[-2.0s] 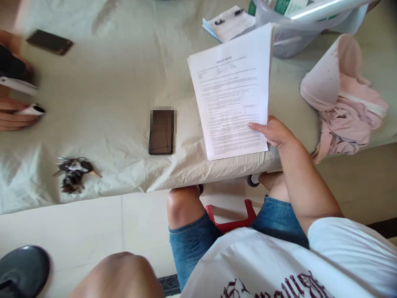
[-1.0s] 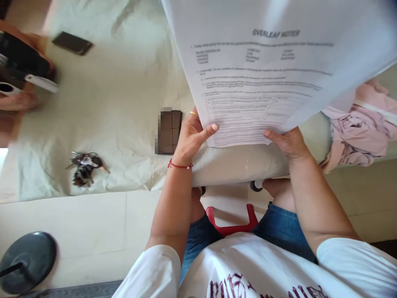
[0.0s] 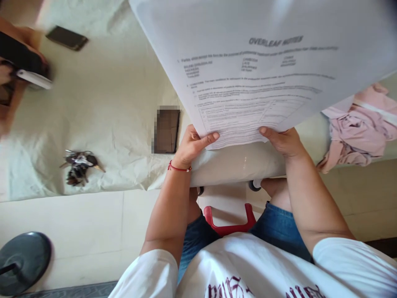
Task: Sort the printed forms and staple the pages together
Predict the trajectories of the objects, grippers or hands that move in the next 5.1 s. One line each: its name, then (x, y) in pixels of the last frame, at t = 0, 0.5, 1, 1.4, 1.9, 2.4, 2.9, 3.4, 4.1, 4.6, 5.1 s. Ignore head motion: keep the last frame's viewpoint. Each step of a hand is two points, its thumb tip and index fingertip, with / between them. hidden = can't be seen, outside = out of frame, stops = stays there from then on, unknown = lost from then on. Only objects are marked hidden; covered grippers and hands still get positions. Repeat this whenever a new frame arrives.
stack of printed forms: (251, 79) (236, 104) (238, 125) (237, 149) (241, 166) (238, 168) (240, 174) stops
left hand: (223, 136)/(221, 122) (206, 116)/(215, 118) (213, 114)/(218, 123) (217, 121)/(220, 128) (230, 133)/(233, 142) (231, 134)/(231, 150) (222, 128)/(220, 148) (221, 130)/(220, 144) (222, 131)/(221, 141) (222, 133)/(226, 141) (223, 130)/(224, 143)
right hand: (257, 130)/(257, 106) (251, 138)/(246, 129) (266, 124)/(262, 129) (268, 124)/(265, 125) (247, 127)/(242, 118) (244, 128)/(239, 127) (240, 128)/(240, 137) stops

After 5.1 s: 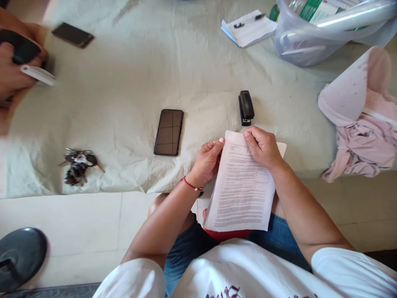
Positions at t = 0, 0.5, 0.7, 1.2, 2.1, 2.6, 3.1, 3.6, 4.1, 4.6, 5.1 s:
stack of printed forms: (243, 182) (245, 183) (246, 182) (245, 183) (244, 182) (236, 169) (237, 160) (238, 159) (239, 159) (239, 160) (244, 167)
left hand: (228, 136)/(228, 147) (229, 136)/(224, 153) (228, 137)/(221, 156) (231, 138)/(227, 153) (231, 139)/(226, 154) (214, 127)/(207, 145) (203, 122)/(198, 140) (207, 123)/(201, 140) (211, 127)/(208, 140) (210, 126)/(209, 138) (223, 132)/(220, 147)
right hand: (244, 132)/(247, 142) (242, 133)/(245, 142) (242, 133)/(244, 142) (236, 137)/(231, 135) (237, 135)/(235, 140) (264, 121)/(260, 122) (260, 130)/(261, 137) (260, 128)/(257, 131) (261, 127)/(255, 129) (260, 129)/(256, 132) (251, 126)/(242, 116)

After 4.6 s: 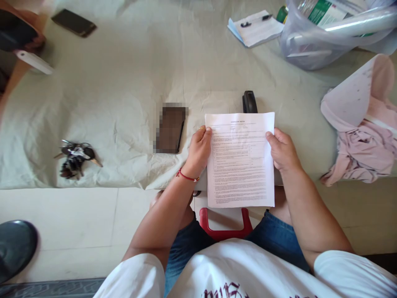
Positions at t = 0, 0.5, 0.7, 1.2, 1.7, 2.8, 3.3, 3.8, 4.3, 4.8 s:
stack of printed forms: (240, 161) (245, 167) (246, 170) (247, 175) (252, 174) (254, 158) (256, 164) (247, 164) stops
black stapler: (249, 103) (249, 103) (249, 103) (249, 103) (249, 103) (249, 103) (249, 103) (247, 107) (248, 110) (242, 116)
left hand: (214, 125)/(211, 137) (227, 131)/(222, 146) (231, 133)/(226, 147) (234, 136)/(227, 152) (246, 136)/(237, 152) (234, 130)/(233, 144) (237, 132)/(236, 144) (235, 134)/(234, 145) (235, 136)/(232, 147) (232, 137)/(232, 148)
right hand: (263, 130)/(259, 134) (255, 127)/(246, 116) (243, 130)/(237, 123) (242, 134)/(235, 130) (241, 131)/(239, 138) (270, 126)/(269, 132) (277, 115)/(272, 105) (253, 123)/(240, 113) (253, 126)/(242, 116) (245, 129)/(238, 121)

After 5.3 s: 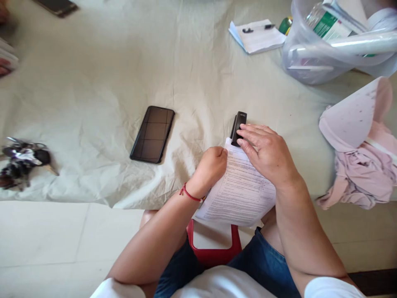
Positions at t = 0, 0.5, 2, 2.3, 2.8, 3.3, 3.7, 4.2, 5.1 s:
stack of printed forms: (239, 185) (238, 186) (237, 179) (233, 163) (241, 137) (250, 122) (253, 123) (253, 130) (253, 129)
black stapler: (238, 128) (238, 129) (246, 117) (246, 117) hidden hidden hidden hidden hidden
left hand: (225, 151)/(223, 162) (225, 151)/(223, 163) (225, 142)/(219, 157) (202, 121)/(200, 134) (205, 104)/(205, 118) (232, 136)/(231, 137) (231, 138)/(232, 141) (191, 118)/(192, 115) (167, 136)/(148, 115)
right hand: (240, 139)/(233, 132) (240, 140)/(231, 134) (265, 125)/(261, 125) (274, 124)/(269, 127) (260, 132)/(262, 127) (272, 126)/(276, 122) (274, 127)/(279, 122) (275, 129)/(278, 127) (276, 129)/(278, 128)

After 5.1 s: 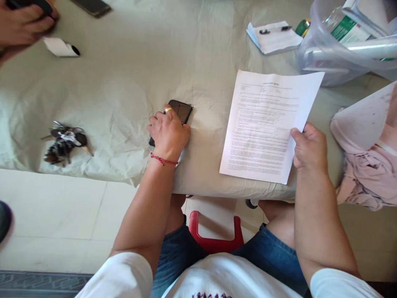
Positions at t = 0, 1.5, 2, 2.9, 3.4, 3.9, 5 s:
stack of printed forms: (264, 127) (262, 130) (259, 140) (263, 141) (263, 142) (265, 141) (249, 148)
left hand: (185, 128)/(169, 108) (242, 124)/(239, 135) (241, 130)/(243, 132) (232, 119)/(228, 122) (229, 119)/(226, 121) (228, 118)/(228, 121) (226, 120)/(225, 125)
right hand: (287, 127)/(289, 126) (284, 129)/(287, 125) (286, 129)/(286, 128) (288, 133)/(296, 132) (290, 134)/(298, 131) (294, 132)/(299, 127) (334, 124)/(320, 107)

